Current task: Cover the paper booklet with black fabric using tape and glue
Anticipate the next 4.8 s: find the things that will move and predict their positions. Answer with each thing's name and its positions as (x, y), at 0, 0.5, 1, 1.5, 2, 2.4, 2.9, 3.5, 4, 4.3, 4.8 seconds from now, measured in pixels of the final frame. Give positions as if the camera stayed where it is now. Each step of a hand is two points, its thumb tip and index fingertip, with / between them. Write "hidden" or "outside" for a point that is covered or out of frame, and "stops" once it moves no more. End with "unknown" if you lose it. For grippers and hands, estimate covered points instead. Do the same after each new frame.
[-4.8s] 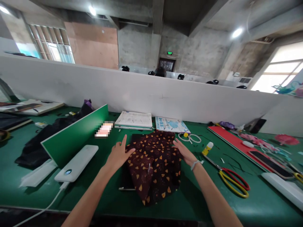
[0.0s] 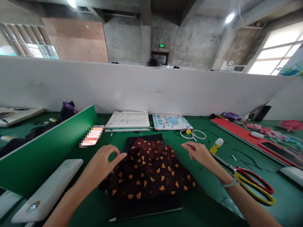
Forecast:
brown patterned fabric: (148, 172) (148, 172) (150, 174) (153, 177) (153, 171) (153, 166) (152, 173) (154, 177) (154, 174) (151, 171) (155, 176)
left hand: (124, 157)/(119, 159) (134, 154)/(135, 156) (154, 152)/(155, 142) (152, 161)/(159, 160) (147, 150)/(152, 147) (146, 149)/(151, 148) (154, 159)/(156, 150) (161, 170)/(161, 168) (159, 161)/(156, 163) (154, 151)/(154, 154) (160, 165)/(160, 154)
right hand: (182, 146)/(181, 151) (166, 161)/(168, 158) (169, 156)/(166, 140) (172, 144)/(169, 144) (172, 147)/(168, 137) (182, 134)/(178, 134) (167, 162)/(161, 151) (165, 160)/(160, 147) (167, 170)/(158, 150) (167, 165)/(160, 145) (168, 152)/(166, 153)

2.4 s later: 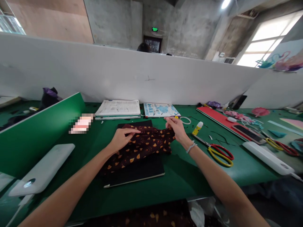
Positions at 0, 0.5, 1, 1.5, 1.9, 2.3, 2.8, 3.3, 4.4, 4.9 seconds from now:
brown patterned fabric: (141, 145) (140, 150) (141, 153) (141, 150) (139, 148) (142, 153) (141, 147) (139, 147) (138, 147) (141, 147)
red and yellow scissors: (214, 150) (214, 150) (214, 150) (214, 150) (214, 150) (214, 150) (214, 150) (211, 149) (216, 155) (179, 122)
left hand: (134, 132)/(139, 131) (142, 140)/(144, 132) (148, 147)/(148, 147) (145, 140)/(143, 143) (142, 133)/(142, 135) (147, 145)/(147, 136) (134, 137)/(131, 138) (131, 135)/(130, 137) (133, 133)/(134, 133) (141, 133)/(141, 132)
right hand: (167, 117)/(164, 118) (153, 141)/(148, 133) (151, 139)/(147, 130) (152, 147)/(145, 132) (152, 143)/(148, 128) (154, 133)/(153, 134) (179, 131)/(177, 127) (210, 154)/(211, 149) (218, 157)/(219, 149) (175, 129)/(178, 110)

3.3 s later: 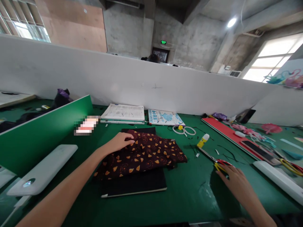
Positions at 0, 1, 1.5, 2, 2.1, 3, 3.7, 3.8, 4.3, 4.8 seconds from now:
brown patterned fabric: (142, 155) (141, 155) (143, 155) (138, 154) (138, 154) (137, 154) (137, 155) (137, 155) (137, 155) (136, 152)
red and yellow scissors: (219, 165) (224, 172) (184, 130) (168, 120) (168, 119) (153, 115) (153, 116) (154, 117) (155, 119) (159, 122)
left hand: (135, 141)/(134, 143) (137, 140)/(138, 140) (144, 140)/(144, 139) (145, 130)/(146, 133) (145, 131)/(146, 133) (146, 131)/(146, 134) (145, 131)/(145, 134) (144, 131)/(145, 134) (145, 133)/(145, 134) (143, 128)/(142, 130)
right hand: (218, 170)/(218, 165) (226, 175)/(227, 166) (180, 140)/(184, 120) (182, 124)/(170, 119) (181, 121)/(170, 118) (165, 118)/(161, 120) (168, 119)/(164, 123) (170, 119)/(165, 123) (173, 121)/(168, 123) (170, 138)/(169, 126)

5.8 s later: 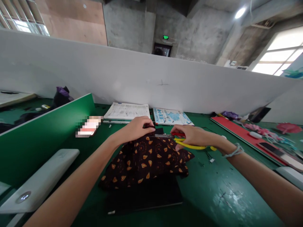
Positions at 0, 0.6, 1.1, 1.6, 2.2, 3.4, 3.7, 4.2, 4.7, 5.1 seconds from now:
brown patterned fabric: (146, 159) (146, 160) (146, 158) (145, 158) (143, 157) (142, 155) (143, 155) (141, 159) (140, 158) (169, 117)
red and yellow scissors: (176, 138) (176, 139) (176, 138) (170, 140) (163, 141) (164, 142) (164, 141) (154, 154) (158, 150) (181, 113)
small brown fabric scrap: hidden hidden hidden hidden hidden (149, 121) (147, 116) (122, 135) (120, 134) hidden
left hand: (155, 129)/(152, 130) (155, 127)/(152, 130) (152, 125)/(151, 127) (151, 122)/(150, 124) (151, 119)/(151, 121) (151, 117)/(150, 120) (147, 113)/(146, 115) (126, 133)/(125, 135) stops
right hand: (175, 149)/(172, 135) (173, 149)/(174, 138) (176, 149)/(175, 136) (168, 150)/(168, 136) (157, 148)/(162, 137) (158, 147)/(166, 139) (159, 145)/(166, 138) (151, 173)/(151, 139) (165, 153)/(154, 144) (181, 116)/(181, 110)

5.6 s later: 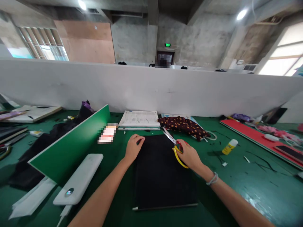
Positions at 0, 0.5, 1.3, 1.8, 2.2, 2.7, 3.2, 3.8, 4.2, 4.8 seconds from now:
red and yellow scissors: (176, 147) (173, 147) (173, 147) (174, 147) (181, 141) (176, 147) (177, 154) (179, 151) (179, 150) (187, 161)
small brown fabric scrap: hidden hidden (156, 145) (157, 148) (160, 152) (160, 149) (171, 162) (172, 158) (169, 157) (162, 151)
left hand: (144, 138)/(145, 139) (144, 138)/(144, 139) (155, 142)/(153, 143) (157, 145)/(155, 146) (161, 150)/(158, 151) (160, 146)/(159, 147) (172, 159)/(168, 160) (173, 161)/(170, 163) (174, 163)/(173, 163) (168, 154)/(166, 155)
right hand: (176, 147)/(176, 141) (174, 151)/(174, 144) (174, 151)/(174, 144) (173, 152)/(174, 145) (177, 143)/(178, 138) (173, 151)/(172, 145) (173, 162)/(171, 152) (174, 159)/(172, 152) (174, 157)/(173, 150) (190, 173)/(180, 163)

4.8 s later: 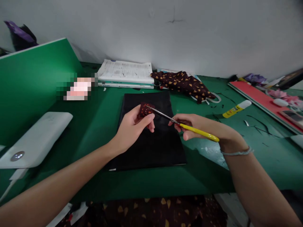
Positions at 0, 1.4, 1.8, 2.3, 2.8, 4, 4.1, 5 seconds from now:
left hand: (154, 115)/(152, 117) (156, 116)/(153, 121) (156, 116)/(153, 122) (156, 117)/(153, 122) (156, 117)/(153, 122) (156, 118)/(151, 125) stops
right hand: (181, 139)/(170, 126) (175, 140)/(168, 128) (175, 141)/(168, 129) (174, 139)/(170, 130) (175, 140)/(170, 130) (177, 140)/(170, 129) stops

